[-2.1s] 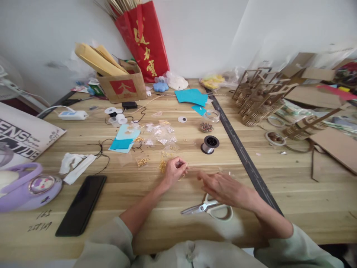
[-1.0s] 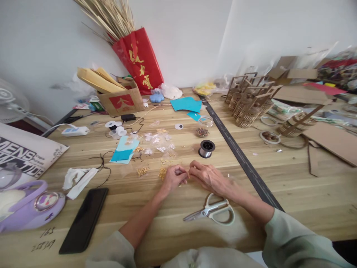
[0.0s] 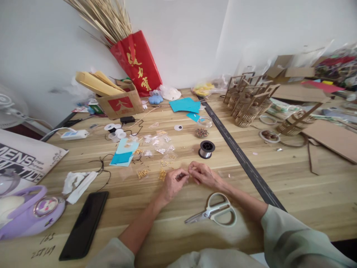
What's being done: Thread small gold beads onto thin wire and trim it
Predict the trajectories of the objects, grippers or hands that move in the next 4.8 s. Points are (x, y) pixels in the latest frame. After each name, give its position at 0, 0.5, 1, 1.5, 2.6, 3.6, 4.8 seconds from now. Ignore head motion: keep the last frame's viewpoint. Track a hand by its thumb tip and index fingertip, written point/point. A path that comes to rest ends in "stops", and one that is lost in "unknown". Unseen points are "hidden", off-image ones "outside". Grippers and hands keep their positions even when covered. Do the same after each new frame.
right hand: (189, 171)/(191, 174) (188, 174)/(190, 177) (188, 174)/(185, 173) (189, 174)/(184, 166) (192, 171)/(190, 165) (190, 173)/(188, 174) (190, 174)/(189, 175)

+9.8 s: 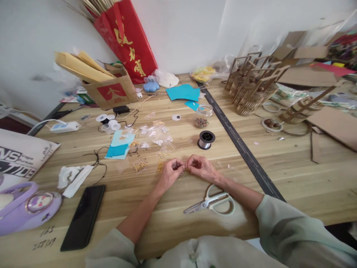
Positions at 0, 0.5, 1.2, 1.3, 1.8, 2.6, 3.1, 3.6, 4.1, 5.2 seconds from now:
left hand: (186, 167)/(184, 167) (187, 167)/(185, 167) (188, 166)/(185, 168) (188, 167)/(185, 168) (186, 167)/(181, 168) (178, 171)/(176, 174) (187, 166)/(185, 166) (188, 164)/(187, 167) (186, 164)/(183, 167) (181, 165)/(179, 168)
right hand: (187, 168)/(190, 168) (187, 168)/(190, 168) (188, 167)/(189, 168) (188, 167)/(189, 168) (190, 166)/(190, 167) (192, 164)/(193, 164) (191, 164)/(192, 165) (192, 163)/(193, 164) (193, 161)/(192, 161) (194, 160)/(194, 162)

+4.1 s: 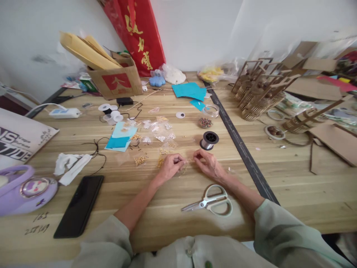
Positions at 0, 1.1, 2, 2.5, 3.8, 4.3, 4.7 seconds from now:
right hand: (196, 160)/(194, 160) (196, 159)/(196, 161) (191, 162)/(197, 168) (193, 162)/(198, 169) (193, 161)/(190, 162) (191, 165)/(185, 162) (191, 163)/(188, 161)

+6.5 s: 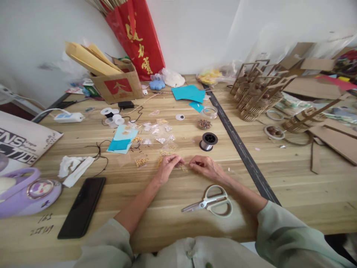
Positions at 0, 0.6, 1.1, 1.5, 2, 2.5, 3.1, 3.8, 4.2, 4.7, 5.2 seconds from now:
left hand: (182, 158)/(185, 163) (189, 165)/(186, 163) (189, 165)/(188, 167) (188, 165)/(188, 167) (187, 164)/(186, 165) (187, 165)/(187, 166) (188, 166)/(190, 168) (188, 166)/(191, 166) stops
right hand: (191, 166)/(190, 168) (191, 163)/(192, 166) (193, 162)/(190, 159) (191, 165)/(190, 166) (191, 168)/(190, 169) (192, 165)/(191, 167) stops

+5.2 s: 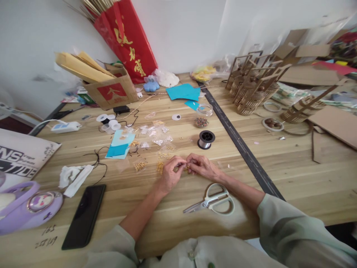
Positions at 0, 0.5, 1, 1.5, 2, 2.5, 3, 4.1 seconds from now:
left hand: (186, 165)/(187, 166) (186, 164)/(187, 165) (184, 164)/(186, 164) (182, 162)/(183, 165) (178, 161)/(182, 162) (184, 164)/(183, 165) (184, 165)/(184, 166) (181, 162)/(181, 164)
right hand: (188, 166)/(188, 166) (191, 164)/(192, 164) (191, 162)/(189, 158) (194, 159)/(193, 161) (195, 159)/(194, 160) (195, 157)/(194, 159) (195, 159)/(195, 160) (203, 163)/(206, 167)

